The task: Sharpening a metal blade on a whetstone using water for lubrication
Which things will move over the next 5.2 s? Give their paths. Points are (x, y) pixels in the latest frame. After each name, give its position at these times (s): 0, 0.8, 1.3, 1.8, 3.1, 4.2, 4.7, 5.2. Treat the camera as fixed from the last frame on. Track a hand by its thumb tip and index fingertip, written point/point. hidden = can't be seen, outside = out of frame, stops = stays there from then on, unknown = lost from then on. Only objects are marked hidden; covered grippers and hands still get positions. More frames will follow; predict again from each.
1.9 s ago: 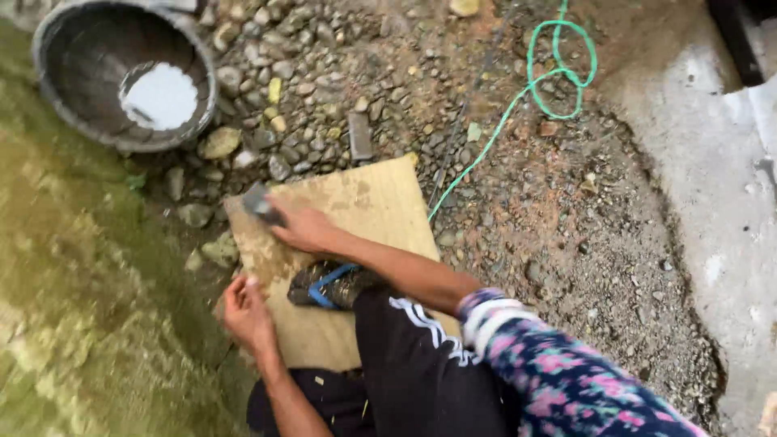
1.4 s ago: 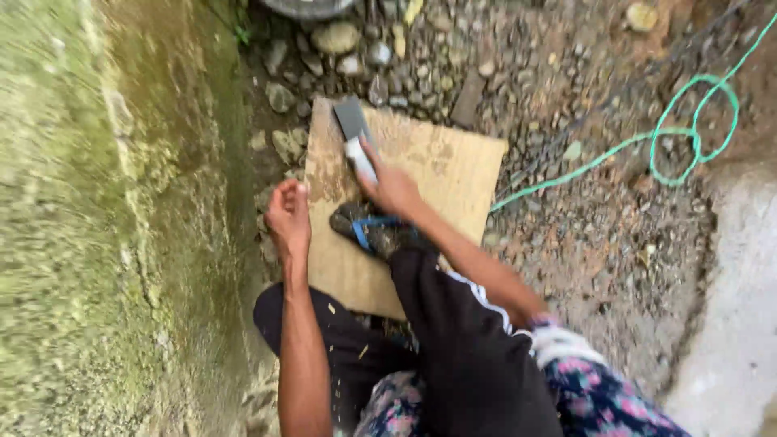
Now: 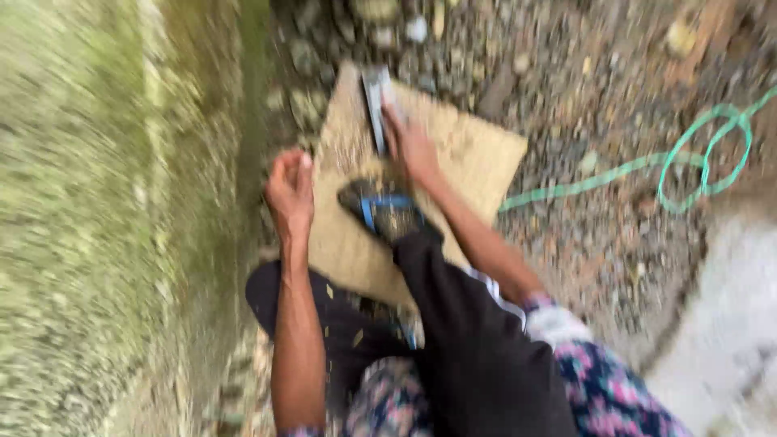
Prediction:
flat metal blade with shiny bevel: (387, 109) (391, 112) (389, 142) (383, 113) (391, 163) (378, 95) (387, 149) (374, 99)
left hand: (303, 159)/(300, 156) (309, 125)/(308, 118) unknown
right hand: (390, 131)/(384, 106) (395, 117)/(393, 89) (384, 160)/(403, 121) (378, 125)/(389, 91) (386, 174)/(395, 140) (370, 100)/(387, 71) (381, 162)/(395, 129) (372, 104)/(382, 77)

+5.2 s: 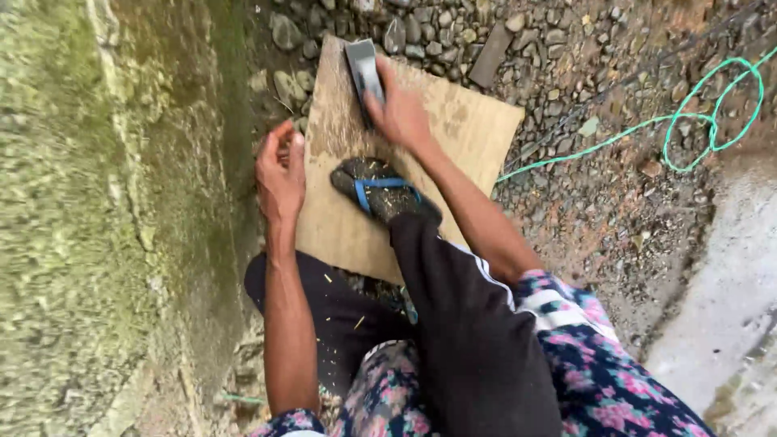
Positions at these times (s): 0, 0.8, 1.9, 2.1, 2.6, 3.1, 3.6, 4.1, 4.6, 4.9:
flat metal blade with shiny bevel: (369, 79) (400, 42) (383, 118) (387, 27) (374, 87) (385, 130) (376, 78) (374, 129) (365, 92) (361, 32)
left hand: (296, 137)/(292, 123) (292, 143)/(288, 130) (290, 139)/(289, 128) (304, 141)/(301, 125) (306, 140)/(304, 125) (307, 132)/(307, 121) (297, 139)/(294, 127) (294, 134)/(296, 125) (308, 138)/(309, 127) (309, 138)/(308, 127)
right hand: (367, 85)/(376, 56) (398, 67)/(395, 33) (384, 124)/(384, 100) (387, 53)/(395, 10) (362, 100)/(379, 60) (385, 146)/(390, 112) (366, 88)/(380, 54) (369, 138)/(377, 101) (357, 101)/(369, 69) (352, 47)/(369, 7)

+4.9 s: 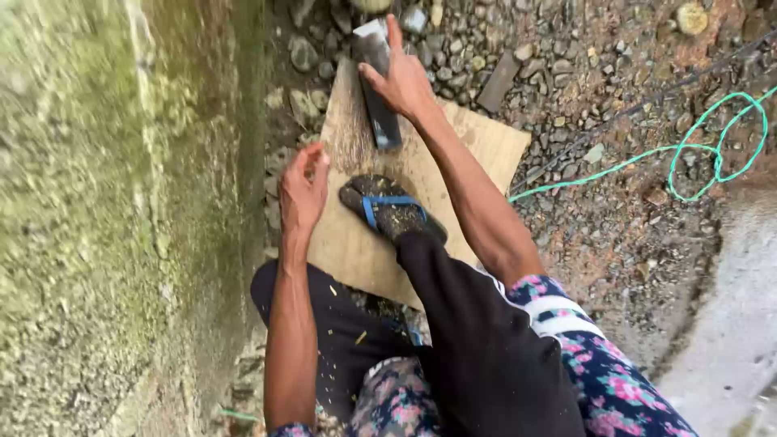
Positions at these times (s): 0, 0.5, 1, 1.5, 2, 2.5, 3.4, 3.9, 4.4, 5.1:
flat metal blade with shiny bevel: (375, 49) (389, 144) (399, 93) (390, 151) (413, 106) (422, 86) (383, 113) (385, 125) (375, 105) (381, 72)
left hand: (319, 150)/(318, 139) (314, 150)/(311, 138) (313, 147)/(313, 134) (318, 137)/(318, 126) outside unknown
right hand: (366, 63)/(384, 25) (389, 144)/(385, 117) (406, 98)/(401, 67) (383, 147)/(392, 112) (410, 125)/(421, 93) (418, 110)/(429, 71) (376, 130)/(388, 98) (379, 139)/(389, 108) (376, 113)/(386, 77) (387, 85)/(385, 51)

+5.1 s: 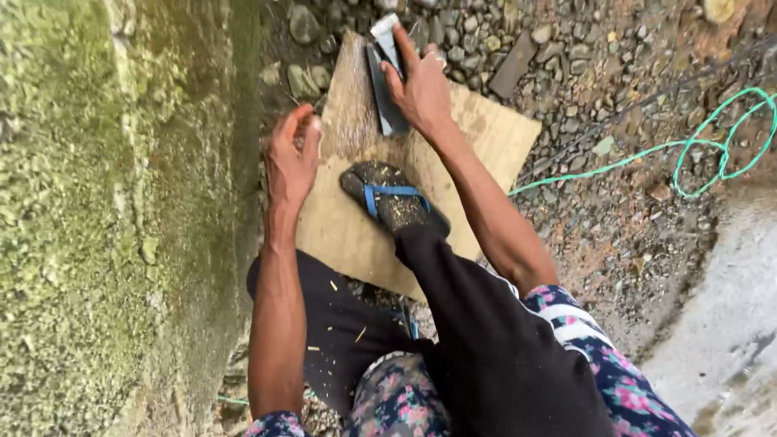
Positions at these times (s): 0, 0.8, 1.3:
flat metal blade with shiny bevel: (391, 45) (395, 123) (383, 72)
right hand: (397, 59)/(396, 21) (390, 132)/(401, 93) (378, 97)/(390, 59)

